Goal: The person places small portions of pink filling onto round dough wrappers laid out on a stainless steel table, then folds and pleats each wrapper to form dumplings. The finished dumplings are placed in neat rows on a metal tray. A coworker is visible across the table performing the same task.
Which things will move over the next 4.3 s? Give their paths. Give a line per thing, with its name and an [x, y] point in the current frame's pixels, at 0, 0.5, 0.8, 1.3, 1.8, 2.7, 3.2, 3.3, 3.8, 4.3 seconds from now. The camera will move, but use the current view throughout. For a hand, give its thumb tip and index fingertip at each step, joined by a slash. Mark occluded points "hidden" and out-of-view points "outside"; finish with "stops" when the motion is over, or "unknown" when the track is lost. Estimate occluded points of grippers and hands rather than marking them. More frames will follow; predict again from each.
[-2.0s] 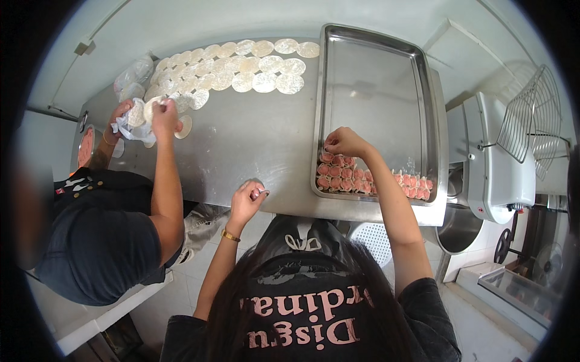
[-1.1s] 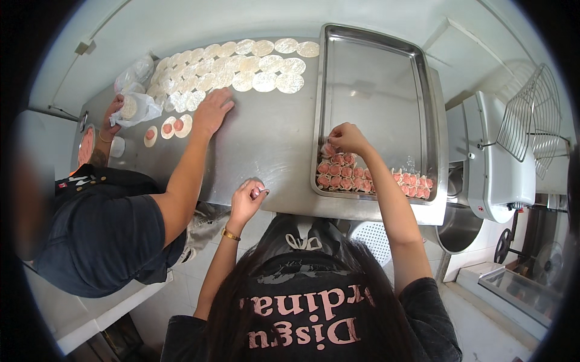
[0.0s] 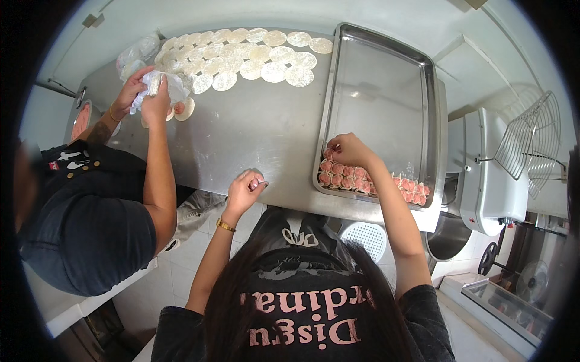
left hand: [264, 184]/[259, 181] [264, 183]/[259, 181] [264, 184]/[258, 181] [261, 184]/[257, 181] [261, 184]/[257, 182] [264, 185]/[259, 182] [265, 184]/[261, 180] [265, 184]/[261, 180] [265, 184]/[261, 180] [167, 142]/[168, 142]
right hand: [335, 153]/[329, 150] [338, 152]/[330, 148] [340, 148]/[332, 146] [337, 147]/[325, 145] [338, 148]/[332, 145] [336, 154]/[329, 147] [341, 148]/[335, 143] [342, 147]/[336, 143] [337, 149]/[341, 149] [287, 111]/[277, 103]

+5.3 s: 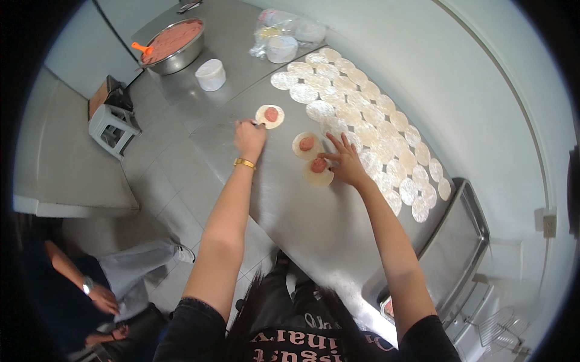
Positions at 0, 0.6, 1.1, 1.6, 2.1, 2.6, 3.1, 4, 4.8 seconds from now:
round wrapper with pink filling: [270, 116] [264, 112] [256, 137] [275, 236] [278, 268] [276, 275] [277, 277] [307, 264] [315, 260]
round wrapper with pink filling: [318, 171] [353, 263] stops
round wrapper with pink filling: [307, 145] [365, 241] stops
left hand: [262, 125]/[253, 123] [251, 113]/[242, 114] [235, 130]/[242, 124] [242, 221]/[249, 209] [244, 253]/[251, 241] [244, 262]/[249, 251] [246, 263]/[251, 252] [273, 245]/[281, 238] [284, 240]/[290, 233]
right hand: [330, 171]/[320, 157] [360, 266]/[361, 251] [408, 284]/[405, 273] [401, 277]/[397, 271] [400, 278]/[398, 273] [401, 277]/[398, 272] [402, 282]/[392, 274] [402, 279]/[396, 272] [407, 285]/[403, 279]

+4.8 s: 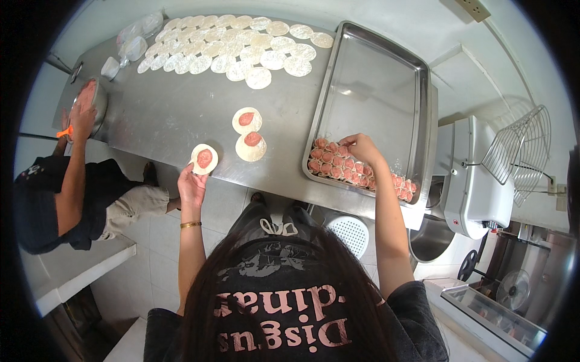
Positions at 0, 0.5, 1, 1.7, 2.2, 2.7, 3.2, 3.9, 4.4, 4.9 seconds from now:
round wrapper with pink filling: [204, 158] [232, 157] [259, 170] [260, 167] [257, 163] [264, 172] [268, 179] [271, 178] [275, 178] [277, 174]
left hand: [190, 164]/[196, 158] [214, 157]/[223, 149] [243, 170]/[250, 165] [248, 171]/[251, 168] [245, 171]/[244, 165] [259, 180]/[257, 174] [267, 185]/[265, 174] [269, 186]/[264, 178] [273, 182]/[269, 173] [273, 180]/[273, 170]
right hand: [348, 146]/[341, 143] [328, 131]/[330, 121] [273, 165]/[271, 165] [271, 170]/[271, 164] [273, 168]/[274, 159] [272, 178]/[271, 164] [281, 179]/[277, 173] [283, 183]/[279, 175] [288, 184]/[281, 172] [286, 182]/[281, 167]

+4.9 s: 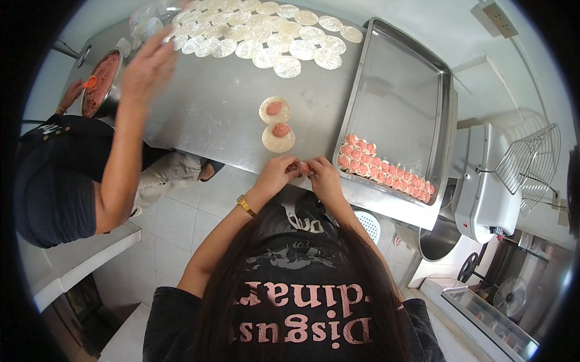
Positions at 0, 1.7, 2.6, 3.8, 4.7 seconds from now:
round wrapper with pink filling: [303, 167] [376, 150] stops
round wrapper with pink filling: [278, 137] [278, 137] [279, 136] [288, 147] [287, 144]
left hand: [298, 173]/[298, 163] [253, 154]/[248, 146] [259, 137]/[254, 135] [268, 148]/[275, 137] [279, 149]/[277, 146]
right hand: [310, 176]/[306, 160] [377, 152]/[373, 145] [382, 151]/[373, 139] [296, 148]/[294, 147] [295, 152]/[295, 146]

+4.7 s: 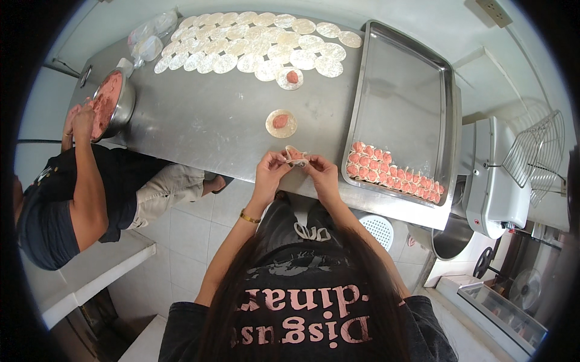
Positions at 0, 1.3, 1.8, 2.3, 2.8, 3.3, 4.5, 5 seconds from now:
round wrapper with pink filling: [295, 157] [302, 170] [301, 170] [303, 169] [300, 168] [401, 148] [395, 159] [395, 160]
left hand: [288, 161]/[286, 158] [301, 176]/[298, 168] [303, 176]/[299, 168] [302, 174]/[298, 168] [296, 173]/[296, 164] [255, 137]/[251, 134] [259, 125]/[256, 124] [261, 122]/[260, 119]
right hand: [304, 163]/[304, 157] [311, 173]/[308, 164] [312, 172]/[307, 163] [312, 170]/[309, 162] [308, 173]/[302, 165] [394, 154]/[393, 142] [393, 165]/[382, 152] [396, 155]/[388, 136]

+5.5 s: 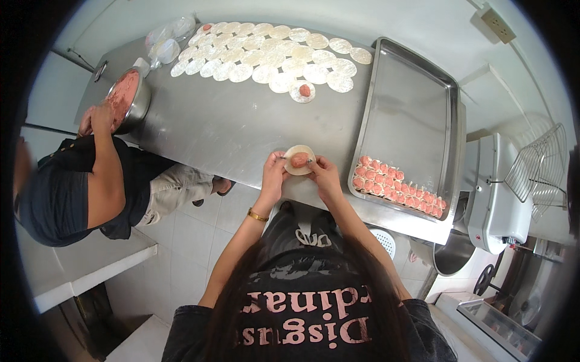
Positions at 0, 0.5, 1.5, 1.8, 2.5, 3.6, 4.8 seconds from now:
round wrapper with pink filling: [299, 160] [300, 166] [310, 176] [312, 178] [314, 184] [317, 183] [409, 172]
left hand: [283, 158]/[286, 153] [293, 167]/[296, 160] [303, 181]/[300, 179] [307, 186]/[305, 181] [313, 190]/[309, 182] [316, 189]/[311, 181] [293, 189]/[291, 183]
right hand: [309, 159]/[306, 156] [309, 174]/[308, 163] [315, 184]/[315, 171] [321, 183]/[317, 171] [324, 188]/[320, 177] [327, 186]/[322, 174] [408, 173]/[409, 163]

